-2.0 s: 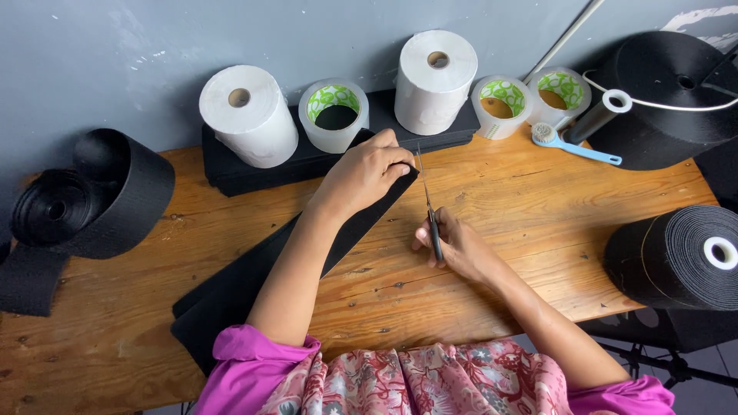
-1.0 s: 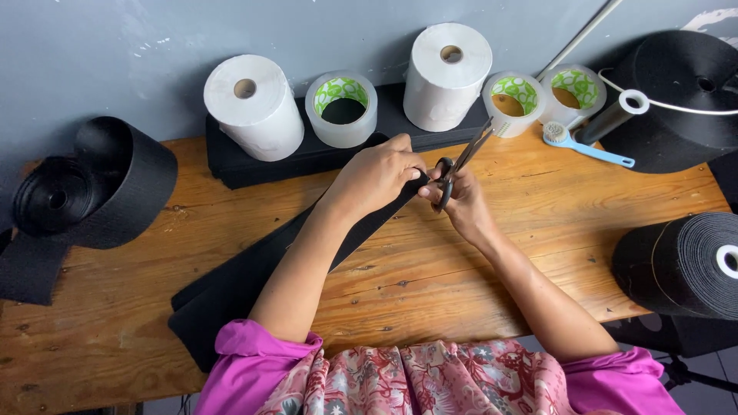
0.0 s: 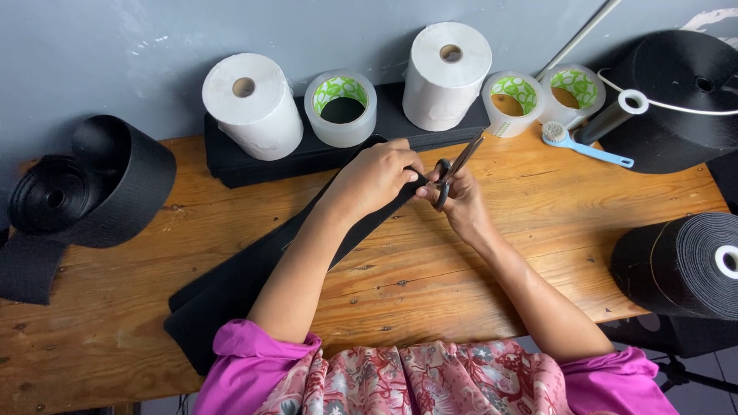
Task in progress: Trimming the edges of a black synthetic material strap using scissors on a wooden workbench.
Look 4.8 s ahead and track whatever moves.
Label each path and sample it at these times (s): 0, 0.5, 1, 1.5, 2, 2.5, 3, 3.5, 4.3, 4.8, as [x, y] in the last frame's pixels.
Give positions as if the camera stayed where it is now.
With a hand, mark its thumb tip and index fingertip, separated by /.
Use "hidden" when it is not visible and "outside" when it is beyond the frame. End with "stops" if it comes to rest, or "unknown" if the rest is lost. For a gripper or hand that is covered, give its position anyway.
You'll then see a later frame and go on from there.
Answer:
black-handled scissors: [454, 168] [452, 176] [431, 205] [433, 202] stops
right hand: [415, 189]/[432, 178] [430, 203]/[433, 199] [416, 233]/[421, 234] [415, 232]/[428, 230] [412, 230]/[423, 230] [413, 228]/[417, 234] [412, 224]/[419, 229] [412, 225]/[418, 230] [419, 224]/[426, 228] [415, 229]/[429, 228]

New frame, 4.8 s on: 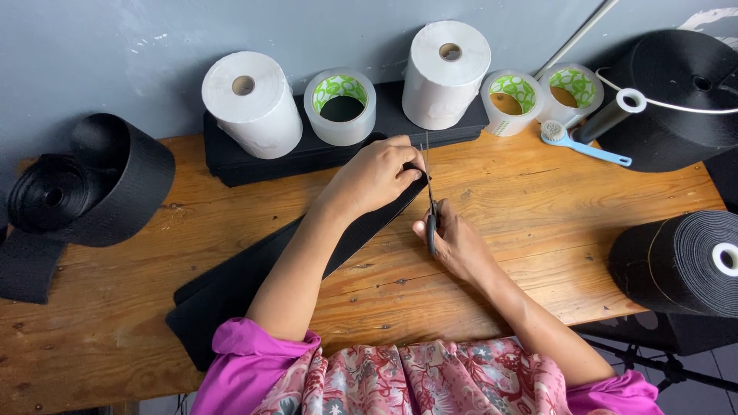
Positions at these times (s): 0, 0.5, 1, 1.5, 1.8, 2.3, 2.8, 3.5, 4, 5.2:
black-handled scissors: [431, 197] [431, 196] [471, 187] [454, 193] [436, 189] stops
long black strap: [296, 254] [295, 254] [295, 253] [295, 252] [296, 252] [300, 246] [313, 226] [317, 226] [295, 222] [289, 219]
left hand: [417, 174]/[422, 170] [416, 173]/[419, 169] [412, 172]/[419, 166] [411, 172]/[419, 168] [411, 172]/[419, 168] [414, 165]/[435, 123] [328, 202]/[302, 156] [314, 212]/[306, 199] [299, 211]/[300, 197] [298, 205]/[291, 197]
right hand: [415, 227]/[428, 227] [415, 226]/[435, 227] [478, 216]/[493, 199] [475, 207]/[482, 201] [454, 198]/[457, 187] [420, 171]/[413, 163] [436, 162]/[429, 155] [444, 164]/[438, 156] [434, 179]/[431, 167] [427, 183]/[429, 176]

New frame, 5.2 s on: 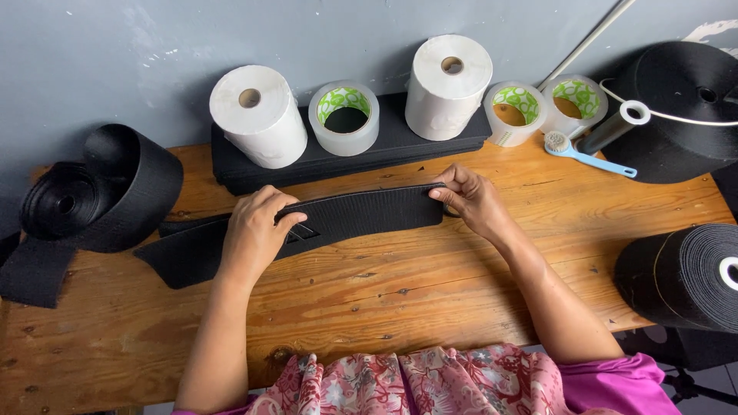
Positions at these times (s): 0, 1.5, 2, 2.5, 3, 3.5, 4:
long black strap: [294, 228] [290, 228] [290, 230] [281, 231] [271, 230] [271, 239] [271, 241]
left hand: [303, 215]/[297, 207] [300, 215]/[295, 212] [299, 217]/[295, 214] [291, 216]/[288, 214] [284, 216]/[280, 211] [283, 222]/[280, 218] [279, 223]/[278, 220]
right hand: [432, 193]/[433, 187] [433, 194]/[433, 189] [434, 193]/[434, 188] [425, 196]/[426, 191] [414, 201]/[414, 200] stops

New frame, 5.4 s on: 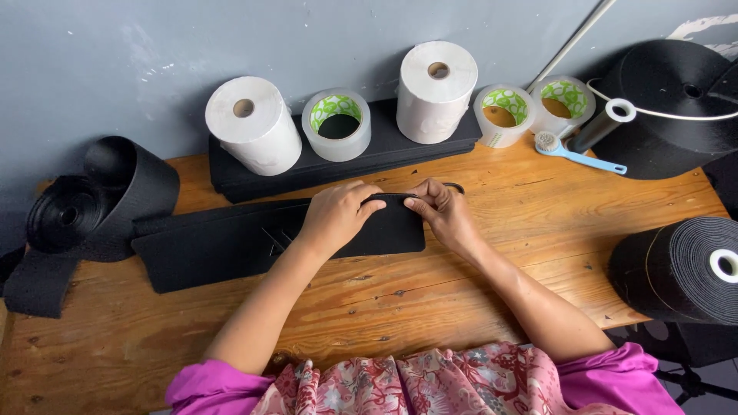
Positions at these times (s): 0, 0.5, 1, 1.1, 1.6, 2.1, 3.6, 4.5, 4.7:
long black strap: [280, 240] [277, 237] [276, 232] [275, 234] [270, 238] [265, 239] stops
left hand: [383, 204]/[380, 191] [360, 198]/[358, 193] [362, 197]/[361, 197] [362, 197]/[359, 198] [388, 204]/[383, 196] [385, 202]/[382, 198] [381, 198]/[377, 197] [386, 198]/[386, 192] [392, 198]/[391, 193]
right hand: [401, 201]/[402, 200] [412, 198]/[413, 197] [411, 197]/[411, 197] [413, 197]/[412, 197] [395, 204]/[394, 202] [396, 202]/[393, 198] [400, 219]/[402, 221] stops

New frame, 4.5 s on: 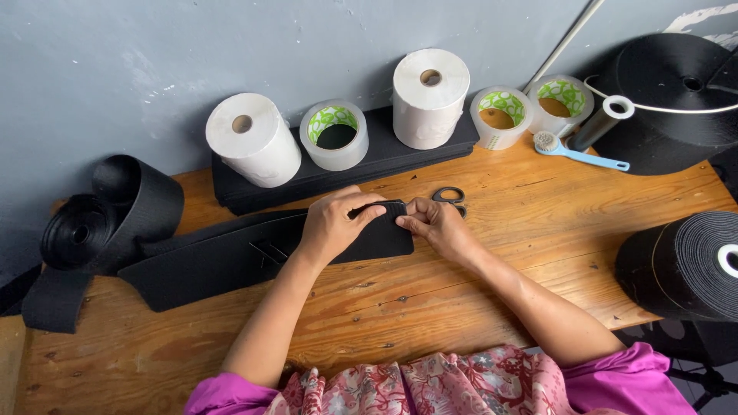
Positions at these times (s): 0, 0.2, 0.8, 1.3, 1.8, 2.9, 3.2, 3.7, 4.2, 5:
right hand: [402, 222]/[404, 225] [400, 225]/[403, 227] [397, 225]/[400, 227] [396, 225]/[400, 228] [395, 224]/[399, 227] [394, 240]/[403, 245] stops

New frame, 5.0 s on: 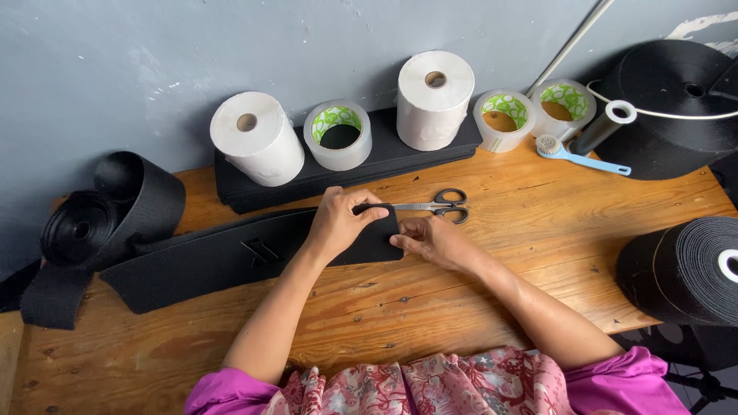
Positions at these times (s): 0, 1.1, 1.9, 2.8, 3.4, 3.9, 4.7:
long black strap: [256, 249] [266, 253] [273, 249] [277, 253] [270, 246] [270, 245] [302, 245]
left hand: [386, 211]/[381, 207] [387, 212]/[382, 209] [385, 205]/[379, 202] [388, 208]/[387, 211] [385, 208]/[383, 211] [384, 208]/[387, 209] [292, 254]/[287, 226]
right hand: [395, 245]/[406, 250] [401, 214]/[403, 214] [406, 207]/[408, 207] [403, 212]/[404, 215] [402, 213]/[403, 213] [400, 219]/[399, 214] [429, 198]/[432, 201]

